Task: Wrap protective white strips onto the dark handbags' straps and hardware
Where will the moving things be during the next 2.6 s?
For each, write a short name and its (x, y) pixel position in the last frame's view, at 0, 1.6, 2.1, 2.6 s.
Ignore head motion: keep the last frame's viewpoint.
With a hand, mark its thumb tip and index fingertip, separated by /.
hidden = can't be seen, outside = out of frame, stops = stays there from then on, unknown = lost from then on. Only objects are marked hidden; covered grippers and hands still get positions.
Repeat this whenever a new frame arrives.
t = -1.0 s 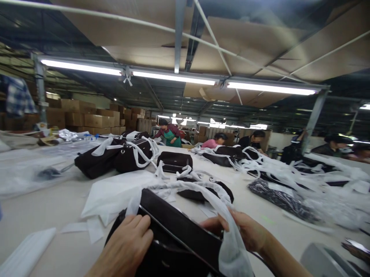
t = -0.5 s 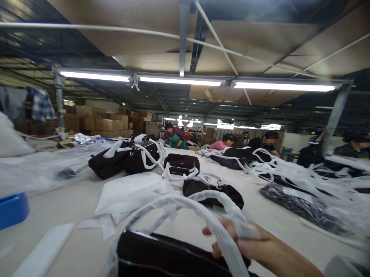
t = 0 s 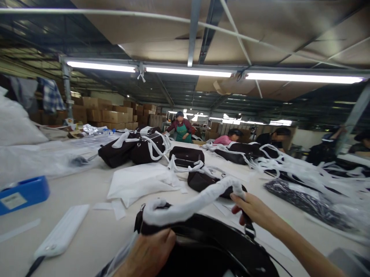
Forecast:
dark handbag with wrapped handles: (199, 248) (193, 225) (190, 228) (199, 229)
right hand: (228, 196)/(233, 207) (205, 200)/(204, 196) (209, 203)/(205, 203) (205, 201)/(201, 193)

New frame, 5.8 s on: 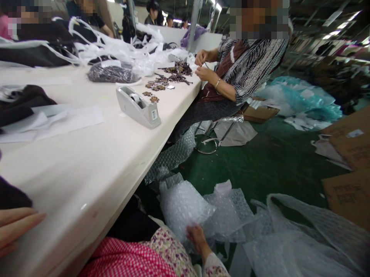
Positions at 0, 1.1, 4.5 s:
bubble wrap sheet: (185, 209) (182, 184) (52, 140)
right hand: (187, 221)/(186, 222) (170, 210)/(162, 211) (203, 81)/(193, 120)

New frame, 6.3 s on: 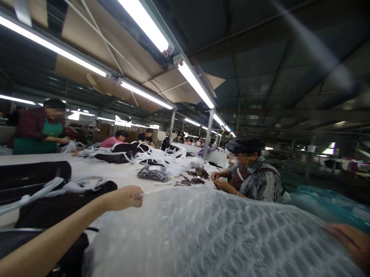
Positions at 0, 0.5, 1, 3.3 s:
bubble wrap sheet: (205, 237) (190, 227) (174, 233) (158, 194)
left hand: (141, 206)/(136, 207) (129, 174)/(120, 179) (119, 160)/(124, 157) (120, 178)/(123, 179)

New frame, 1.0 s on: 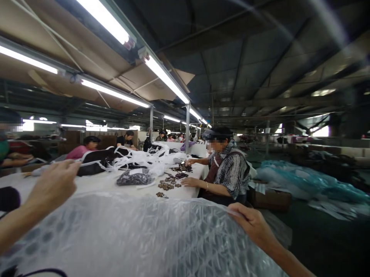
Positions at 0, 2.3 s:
bubble wrap sheet: (153, 239) (131, 203)
left hand: (76, 175)/(85, 170) (80, 196)/(84, 196)
right hand: (229, 211)/(227, 215) (157, 194)/(160, 191)

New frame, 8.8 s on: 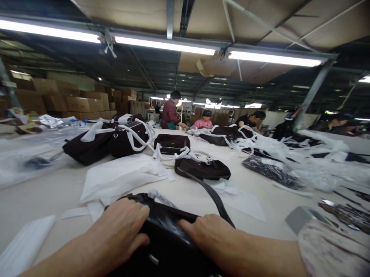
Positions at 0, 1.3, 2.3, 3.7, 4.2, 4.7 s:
dark handbag with wrapped handles: (165, 242) (163, 223) (168, 221) (173, 222) (199, 218) (194, 228)
left hand: (141, 235)/(143, 224) (220, 251)/(229, 241) (228, 271)/(243, 268) (256, 203)/(244, 220) (143, 166)/(128, 178) (197, 194)/(213, 199)
right hand: (206, 253)/(183, 227) (244, 212)/(248, 224) outside/(241, 259) unknown

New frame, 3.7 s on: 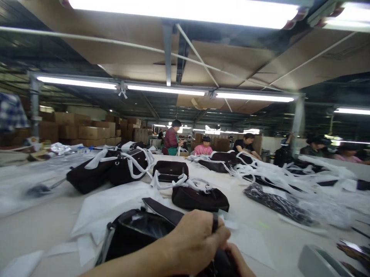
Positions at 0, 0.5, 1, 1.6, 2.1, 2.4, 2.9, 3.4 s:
dark handbag with wrapped handles: (156, 242) (183, 245) (171, 246) (175, 251) (181, 255) (179, 254) (178, 261) (178, 263)
left hand: (224, 225)/(214, 241) (137, 191)/(124, 203) (176, 215)/(189, 221) (131, 251)/(148, 232) (137, 219)/(145, 218) (145, 231)/(134, 240) (133, 226)/(132, 230) (166, 231)/(179, 220)

